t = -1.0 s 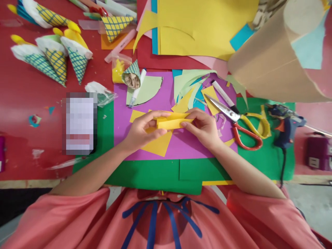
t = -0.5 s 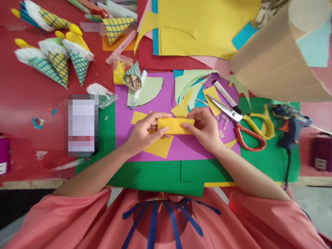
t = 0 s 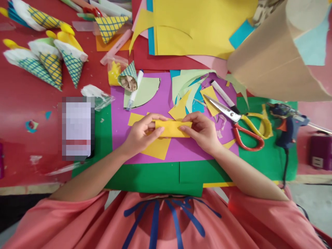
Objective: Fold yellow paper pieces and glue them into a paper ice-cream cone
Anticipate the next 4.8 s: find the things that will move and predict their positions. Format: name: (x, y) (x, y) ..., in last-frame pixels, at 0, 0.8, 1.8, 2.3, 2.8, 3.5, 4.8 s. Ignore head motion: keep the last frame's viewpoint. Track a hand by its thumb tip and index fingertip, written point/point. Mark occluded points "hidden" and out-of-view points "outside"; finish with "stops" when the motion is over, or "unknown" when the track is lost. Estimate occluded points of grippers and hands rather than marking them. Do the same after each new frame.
small yellow folded paper: (173, 129) (173, 129) (173, 129) (174, 135) (172, 141) (173, 130) (169, 137)
left hand: (165, 128)/(165, 121) (165, 127)/(170, 121) (164, 127)/(169, 120) (166, 132)/(173, 126) (166, 131)/(165, 121) (170, 135)/(165, 113) (160, 124)/(159, 111)
right hand: (180, 127)/(182, 122) (179, 128)/(182, 123) (180, 128)/(182, 122) (179, 129)/(174, 128) (176, 140)/(180, 143) (178, 131)/(184, 136) (175, 138)/(180, 141)

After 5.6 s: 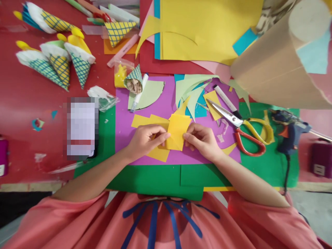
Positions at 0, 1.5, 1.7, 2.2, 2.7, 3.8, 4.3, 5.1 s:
small yellow folded paper: (177, 132) (182, 125) (182, 125) (177, 135) (182, 124) (177, 128) (173, 126) (170, 121)
left hand: (171, 135)/(164, 143) (170, 135)/(161, 143) (169, 136)/(159, 143) (169, 137)/(157, 145) (168, 136)/(167, 128) (166, 137)/(168, 123) (161, 127)/(164, 114) (159, 124)/(161, 109)
right hand: (182, 135)/(187, 139) (187, 128)/(190, 133) (186, 128)/(191, 134) (182, 135)/(187, 140) (185, 131)/(189, 138) (180, 138)/(186, 143) (182, 136)/(188, 140) (193, 127)/(187, 114)

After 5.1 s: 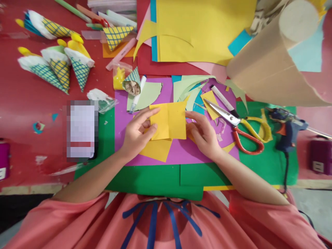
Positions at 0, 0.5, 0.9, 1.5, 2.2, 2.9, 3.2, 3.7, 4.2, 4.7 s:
small yellow folded paper: (168, 121) (171, 125) (172, 125) (175, 124) (173, 132) (175, 140) (175, 139) (175, 140) (173, 138) (171, 136)
left hand: (157, 124)/(159, 110) (159, 127)/(162, 112) (160, 127)/(162, 113) (167, 138)/(169, 121) (165, 133)/(166, 122) (169, 138)/(172, 131) (170, 136)/(171, 130) (170, 136)/(174, 131) (167, 134)/(170, 130) (167, 133)/(171, 129)
right hand: (191, 127)/(185, 114) (183, 133)/(180, 130) (184, 134)/(184, 133) (185, 130)/(183, 130) (180, 136)/(179, 125) (177, 136)/(176, 136) (178, 135)/(176, 136) (178, 135)/(176, 136) (178, 134)/(177, 135) (180, 132)/(179, 134)

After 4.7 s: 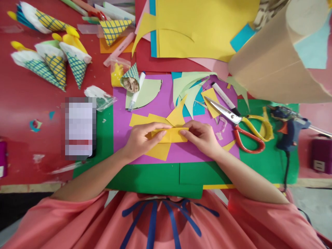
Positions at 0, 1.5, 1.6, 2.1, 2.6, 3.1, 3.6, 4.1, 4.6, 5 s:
small yellow folded paper: (170, 135) (175, 132) (175, 133) (173, 136) (172, 137) (173, 138) (176, 123) (179, 113) (181, 113) (183, 111)
left hand: (166, 132)/(170, 128) (170, 137)/(165, 109) (169, 135)/(164, 110) (168, 134)/(162, 107) (165, 132)/(161, 107) (165, 124)/(162, 107) (168, 106)/(162, 91) (172, 114)/(166, 122) (174, 118)/(165, 126) (174, 118)/(165, 126)
right hand: (180, 131)/(179, 133) (179, 134)/(185, 138) (179, 133)/(185, 137) (178, 135)/(185, 140) (177, 137)/(185, 142) (176, 137)/(184, 142) (179, 123)/(187, 127) (183, 115)/(189, 121) (185, 113)/(191, 121) (186, 112)/(193, 119)

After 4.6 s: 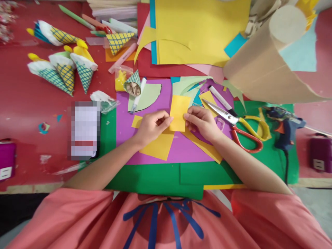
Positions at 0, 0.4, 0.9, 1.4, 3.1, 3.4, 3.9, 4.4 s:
small yellow folded paper: (179, 113) (181, 112) (183, 109) (184, 107) stops
yellow paper rectangle: (158, 143) (158, 143) (158, 143) (158, 143) (164, 128) (167, 131) (167, 134) (168, 131)
left hand: (174, 119)/(165, 126) (174, 119)/(165, 126) (174, 119)/(166, 126) (173, 119)/(167, 125) (151, 119)/(142, 124) (156, 125)/(151, 114) (153, 126)/(162, 119) (170, 141)/(166, 144)
right hand: (183, 114)/(189, 122) (185, 113)/(191, 119) (188, 110)/(193, 116) (188, 110)/(193, 115) (187, 134)/(180, 127) (184, 140)/(180, 142) (182, 146)/(178, 146) (181, 142)/(176, 135)

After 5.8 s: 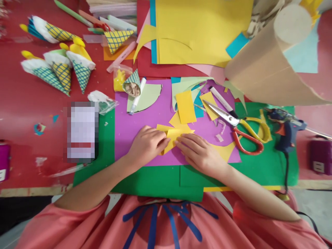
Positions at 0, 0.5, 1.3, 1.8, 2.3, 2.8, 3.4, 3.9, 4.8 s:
left hand: (168, 137)/(161, 145) (170, 137)/(163, 144) (168, 135)/(162, 145) (168, 135)/(162, 144) (169, 136)/(168, 134) (166, 139)/(173, 132) stops
right hand: (184, 152)/(175, 145) (189, 152)/(181, 143) (188, 153)/(180, 141) (188, 152)/(181, 142) (187, 152)/(181, 141) (187, 153)/(181, 142) (188, 154)/(181, 143) (188, 151)/(185, 139) (177, 165)/(174, 145)

